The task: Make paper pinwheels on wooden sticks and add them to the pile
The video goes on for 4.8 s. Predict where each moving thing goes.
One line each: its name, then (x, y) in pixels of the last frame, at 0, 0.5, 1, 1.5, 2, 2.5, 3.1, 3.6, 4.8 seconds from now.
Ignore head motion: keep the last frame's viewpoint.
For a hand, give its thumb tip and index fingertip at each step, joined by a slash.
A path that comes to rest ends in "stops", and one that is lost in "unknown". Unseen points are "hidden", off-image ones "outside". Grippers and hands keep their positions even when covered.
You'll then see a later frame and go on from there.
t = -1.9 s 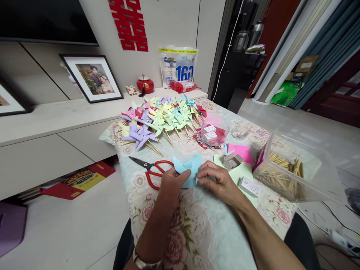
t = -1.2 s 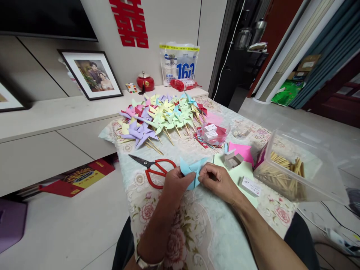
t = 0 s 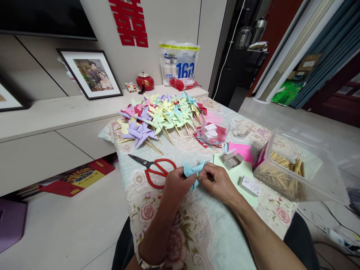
light blue paper pinwheel: (195, 173) (194, 173) (197, 180) (198, 181) (199, 183) (201, 179) (203, 168) (196, 171) (190, 170)
left hand: (197, 174)/(196, 177) (196, 175)/(195, 177) (200, 182)/(198, 183) (196, 185)/(196, 186) (195, 186)/(195, 186) (200, 175)/(198, 177) (206, 172)/(203, 171) (196, 171)/(196, 169) (192, 172)/(194, 171)
right hand: (201, 177)/(203, 183) (200, 177)/(202, 182) (212, 169)/(207, 149) (200, 184)/(195, 158) (203, 184)/(193, 161) (203, 180)/(198, 156) (205, 170)/(205, 151) (202, 171)/(200, 157) (201, 180)/(196, 179)

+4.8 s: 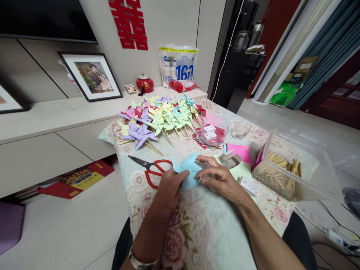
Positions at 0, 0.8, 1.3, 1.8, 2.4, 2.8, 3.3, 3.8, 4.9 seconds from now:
light blue paper pinwheel: (190, 171) (192, 174) (193, 175) (193, 175) (193, 176) (193, 175) (192, 172) (194, 172) (196, 174)
left hand: (191, 173)/(193, 172) (196, 175)/(195, 174) (197, 176)/(195, 177) (197, 177)/(195, 179) (198, 177)/(196, 179) (197, 176)/(195, 177) (195, 173)/(192, 173) (196, 173)/(192, 173) (197, 174)/(194, 175)
right hand: (200, 181)/(195, 180) (199, 179)/(201, 181) (199, 179)/(201, 182) (200, 179)/(201, 183) (200, 180)/(201, 183) (199, 179)/(201, 183) (199, 174)/(201, 176) (241, 159)/(236, 161) (231, 164)/(226, 165)

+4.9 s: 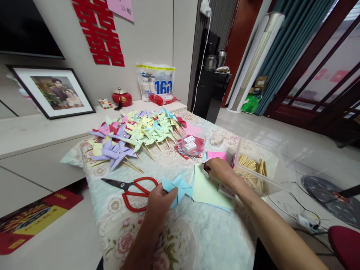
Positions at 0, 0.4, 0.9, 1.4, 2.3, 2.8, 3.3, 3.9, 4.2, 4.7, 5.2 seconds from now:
light blue paper pinwheel: (178, 187) (179, 187) (179, 187) (179, 188) (179, 187) (178, 188) (178, 188) (170, 182) stops
left hand: (179, 187)/(176, 188) (179, 187)/(177, 188) (179, 188)/(177, 189) (179, 188)/(176, 190) (179, 188)/(177, 188) (179, 188)/(177, 187) (179, 188)/(177, 188) (171, 182)/(169, 180) (168, 181)/(166, 181) (170, 182)/(167, 181) (171, 182)/(169, 180)
right hand: (211, 171)/(207, 173) (211, 171)/(208, 173) (216, 172)/(210, 175) (212, 172)/(210, 174) (221, 174)/(217, 177) (215, 171)/(214, 176) (217, 171)/(216, 174) (183, 175)/(187, 178) (183, 178)/(188, 181) (187, 172)/(188, 178) (183, 180)/(183, 179)

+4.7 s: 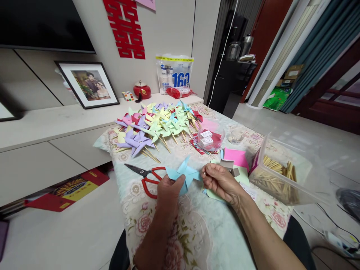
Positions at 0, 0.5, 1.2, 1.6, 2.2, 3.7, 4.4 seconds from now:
small metal pin: (202, 173) (200, 174) (191, 179) (191, 179) (192, 179) hidden hidden
left hand: (186, 174)/(183, 173) (188, 176)/(185, 173) (192, 178)/(190, 174) stops
right hand: (205, 167)/(205, 174) (201, 174)/(200, 174) (192, 178)/(191, 183) (193, 177)/(193, 180) (194, 177)/(193, 182) (192, 178)/(192, 170) (192, 178)/(196, 158)

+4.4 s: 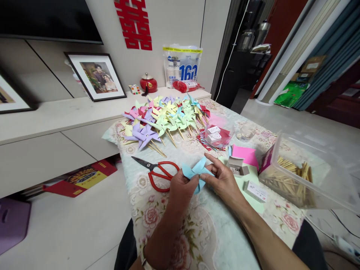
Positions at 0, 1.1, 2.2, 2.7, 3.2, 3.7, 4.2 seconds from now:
left hand: (200, 174)/(198, 170) (202, 176)/(199, 173) (204, 176)/(201, 174) stops
right hand: (200, 174)/(203, 154) (201, 174)/(202, 156) (206, 169)/(204, 175) (203, 176)/(207, 181) (281, 154)/(282, 151) unknown

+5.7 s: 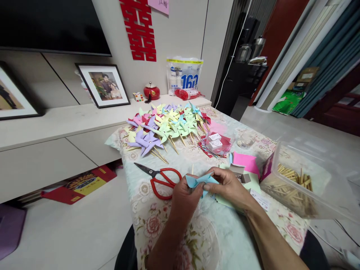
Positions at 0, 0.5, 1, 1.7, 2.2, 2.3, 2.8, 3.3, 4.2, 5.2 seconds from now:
light blue paper pinwheel: (201, 182) (210, 182) (209, 211) (208, 222) (214, 189) (215, 187) (212, 189) (214, 192) (211, 192) (212, 194)
thin wooden stick: (193, 170) (196, 193) (196, 179) (193, 190) (197, 176) (199, 176) (203, 179) (206, 182) stops
left hand: (205, 185)/(200, 185) (195, 176)/(198, 176) (187, 176)/(200, 184) (194, 175)/(192, 169) (198, 177)/(199, 172) (198, 178)/(200, 173) (203, 181)/(207, 177) (207, 184)/(209, 180) (206, 184)/(207, 182) (202, 187)/(207, 187)
right hand: (204, 187)/(205, 183) (212, 182)/(213, 180) (209, 215)/(208, 209) (208, 225)/(206, 220) (213, 188)/(210, 189) (213, 184)/(211, 186) (216, 180)/(210, 183) (214, 182)/(209, 183) (216, 181)/(208, 185) (216, 184)/(210, 188)

